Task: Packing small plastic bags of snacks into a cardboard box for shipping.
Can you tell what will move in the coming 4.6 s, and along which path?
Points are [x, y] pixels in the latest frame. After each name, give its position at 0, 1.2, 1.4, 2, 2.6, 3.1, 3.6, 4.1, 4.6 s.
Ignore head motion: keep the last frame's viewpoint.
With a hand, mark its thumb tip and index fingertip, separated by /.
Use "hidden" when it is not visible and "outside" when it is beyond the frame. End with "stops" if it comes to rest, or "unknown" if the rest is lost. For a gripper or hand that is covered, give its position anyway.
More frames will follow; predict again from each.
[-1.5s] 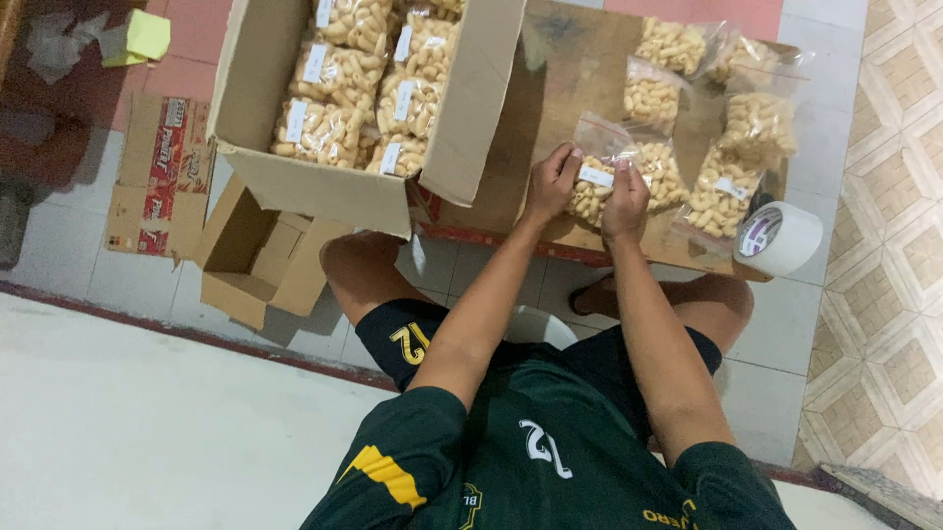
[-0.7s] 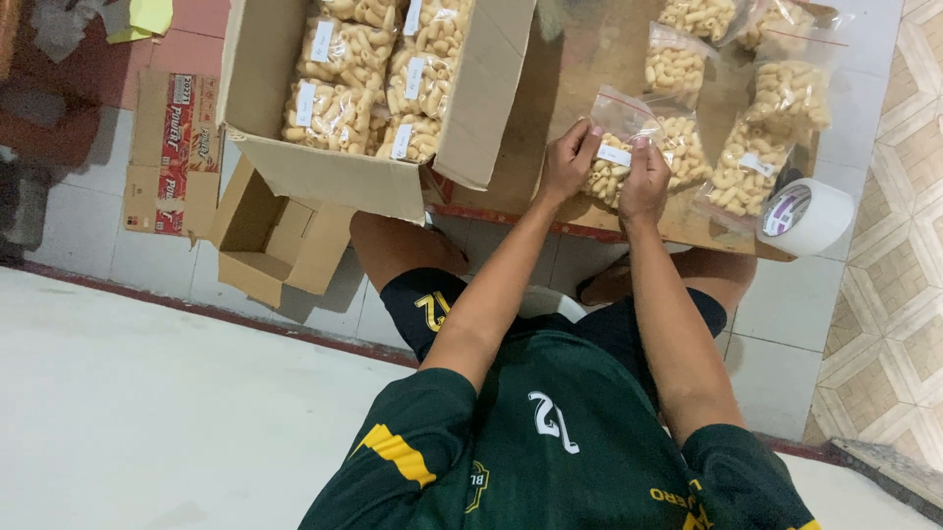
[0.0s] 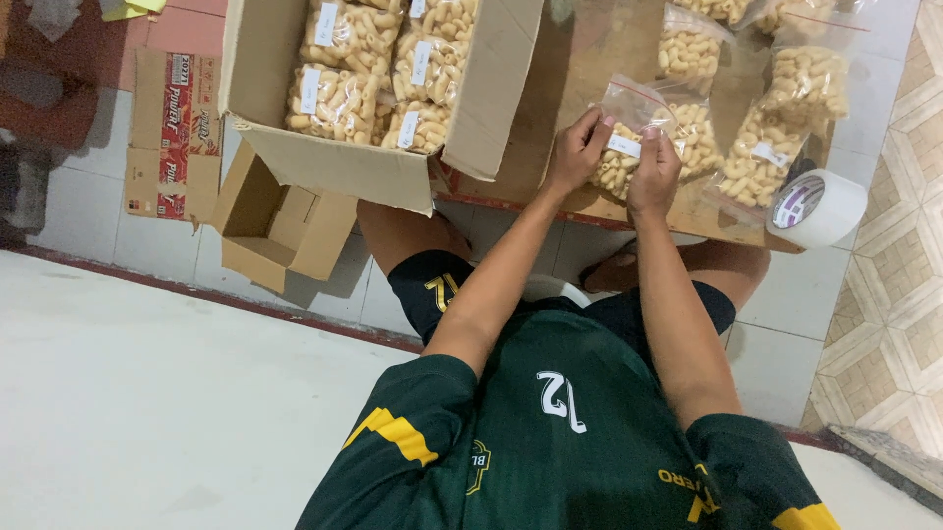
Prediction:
clear zip bag of puffed snacks with white label: [622, 156] [621, 156] [622, 157] [622, 153] [624, 154] [628, 139] [631, 134] [624, 140] [619, 131]
left hand: [609, 114]/[603, 142] [622, 124]/[613, 135] [622, 129]/[615, 129] [612, 119]/[615, 132] [616, 127]/[614, 122] [618, 135]/[612, 116] [612, 128]/[611, 120] [607, 124]/[611, 129] [597, 115]/[602, 127]
right hand: [651, 125]/[630, 149] [642, 128]/[635, 131] [645, 127]/[638, 129] [650, 132]/[638, 131] [652, 130]/[638, 131] [677, 123]/[669, 116] [616, 138]/[641, 100] [628, 129]/[637, 93] [592, 160]/[641, 109]

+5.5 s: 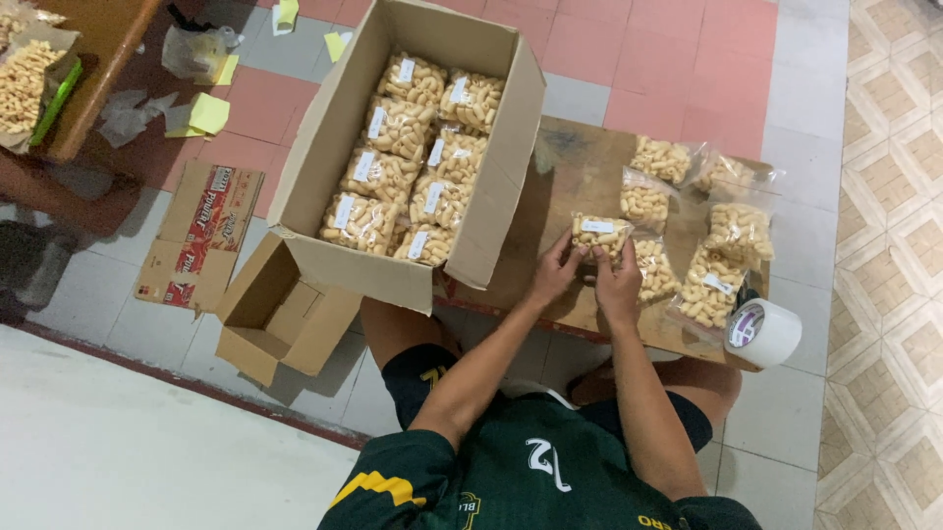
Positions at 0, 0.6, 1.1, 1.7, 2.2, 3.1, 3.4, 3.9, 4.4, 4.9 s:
clear zip bag of puffed snacks with white label: [601, 236] [646, 178] [609, 115] [447, 117] [455, 144] stops
left hand: [583, 248]/[576, 223] [590, 297]/[612, 253] [384, 177]/[374, 148] [375, 178]/[357, 149] [377, 169]/[364, 141] [385, 181]/[371, 156] [382, 183]/[370, 157] [407, 198]/[420, 183] [616, 256]/[630, 248] [572, 252]/[584, 244]
right hand: [597, 246]/[626, 229] [636, 199]/[668, 166] [619, 147]/[624, 87] [438, 119]/[450, 93] [457, 158]/[435, 138] [421, 124]/[417, 98] [583, 117]/[584, 118] [603, 239]/[603, 238] [591, 265]/[590, 259] [588, 258]/[586, 255]

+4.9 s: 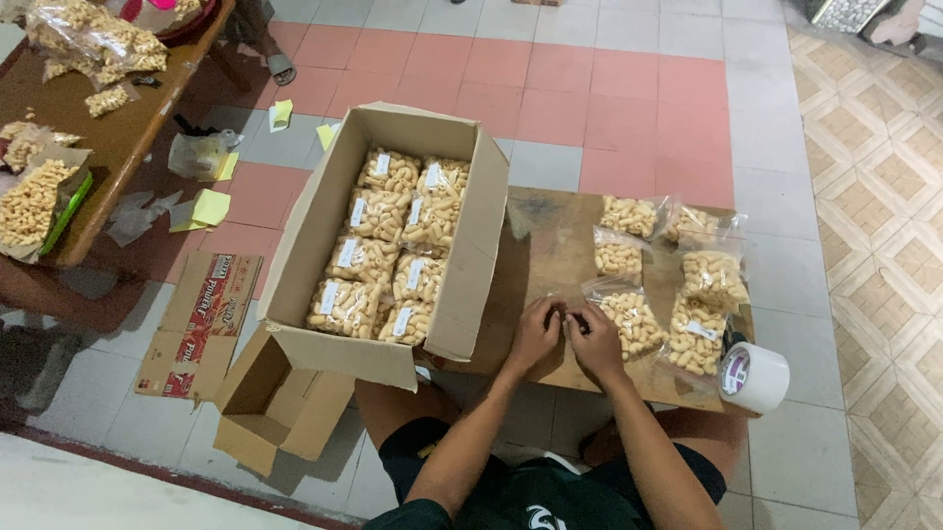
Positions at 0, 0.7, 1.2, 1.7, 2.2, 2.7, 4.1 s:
clear zip bag of puffed snacks with white label: [631, 319] [631, 319] [631, 319] [631, 319] [616, 312] [621, 315] [569, 335]
right hand: [570, 315]/[568, 313] [566, 315]/[565, 314] [567, 313]/[566, 313] [581, 311]/[581, 312] [590, 327]/[605, 300] [654, 317]/[646, 310] [600, 321]/[591, 320]

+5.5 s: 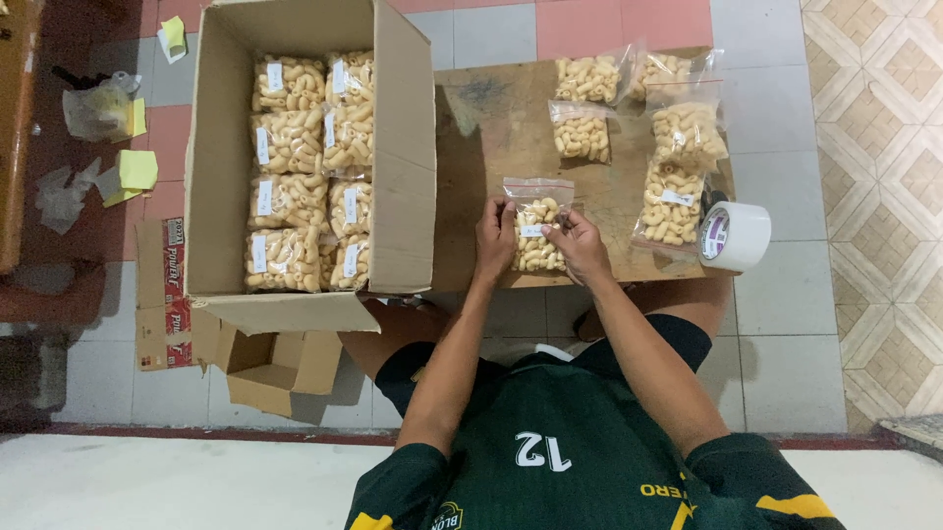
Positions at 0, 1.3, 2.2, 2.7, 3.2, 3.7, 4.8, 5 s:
left hand: [509, 204]/[513, 208] [516, 208]/[517, 215] [515, 206]/[519, 210] [514, 207]/[517, 213] [516, 207]/[515, 203] [521, 206]/[517, 201] [536, 232]/[521, 202] [532, 230]/[519, 202]
right hand: [541, 230]/[550, 213] [568, 215]/[574, 204] [640, 229]/[661, 203] [638, 229]/[658, 201] [545, 206]/[572, 171] [543, 214]/[565, 170] [564, 195]/[583, 177] [567, 201]/[608, 169]

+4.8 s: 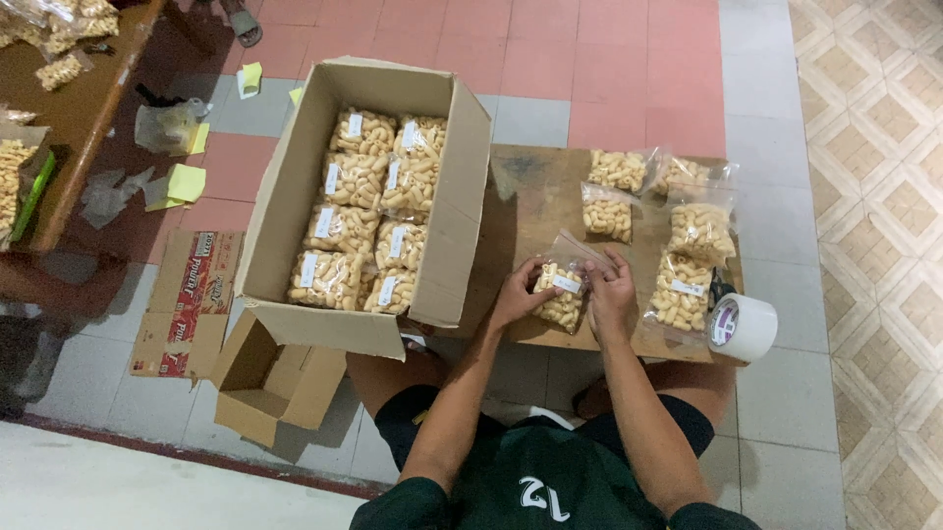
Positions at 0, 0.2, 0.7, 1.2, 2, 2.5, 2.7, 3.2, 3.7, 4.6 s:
clear zip bag of puffed snacks with white label: [560, 291] [558, 286] [549, 298] [546, 288] [557, 279] [549, 265] [554, 266] [605, 253] [575, 163] [360, 263]
left hand: [560, 292]/[549, 263] [557, 289]/[547, 263] [550, 287]/[540, 254] [537, 267]/[528, 249] [550, 276]/[541, 252] [535, 268]/[527, 246] [542, 271]/[533, 247] [555, 328]/[565, 293] [378, 296]/[365, 262] [326, 271]/[311, 248]
right hand: [589, 263]/[608, 250] [594, 267]/[633, 245] [541, 288]/[546, 265] [538, 304]/[562, 258] [548, 294]/[582, 259] [537, 283]/[565, 263] [546, 281]/[569, 260] [610, 271]/[625, 234] [590, 183]/[600, 171] [355, 246]/[340, 209]

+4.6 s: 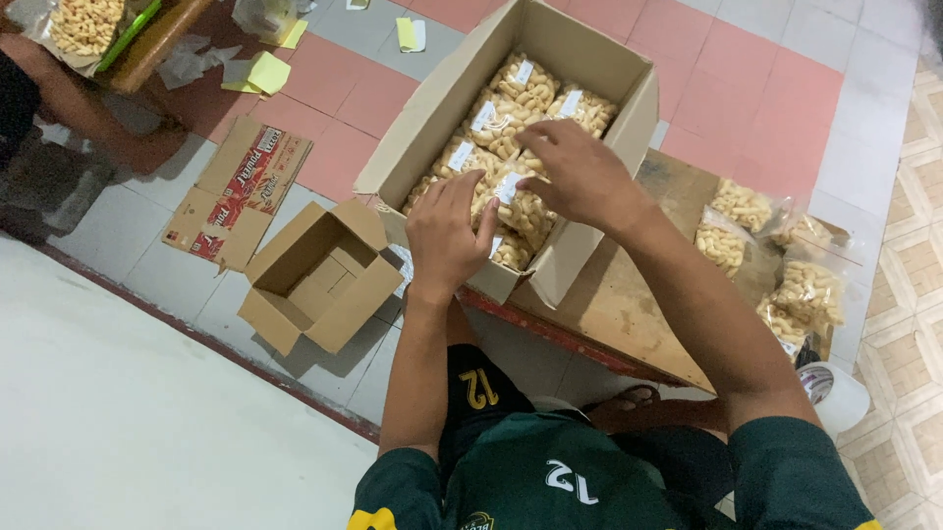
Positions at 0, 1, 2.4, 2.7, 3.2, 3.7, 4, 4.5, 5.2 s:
left hand: [496, 199]/[484, 172] [499, 200]/[487, 178] [499, 207]/[480, 161] [490, 224]/[475, 173] [489, 217]/[466, 167] [719, 282]/[739, 237] [703, 306]/[710, 290] [712, 232]/[721, 201] [690, 214]/[681, 210]
right hand: [524, 185]/[520, 143] [514, 207]/[517, 207] [533, 219]/[522, 157] [531, 221]/[527, 171] [641, 180]/[647, 166] [729, 260]/[734, 253] [703, 287]/[701, 281] [688, 288]/[693, 285] [698, 282]/[720, 282]

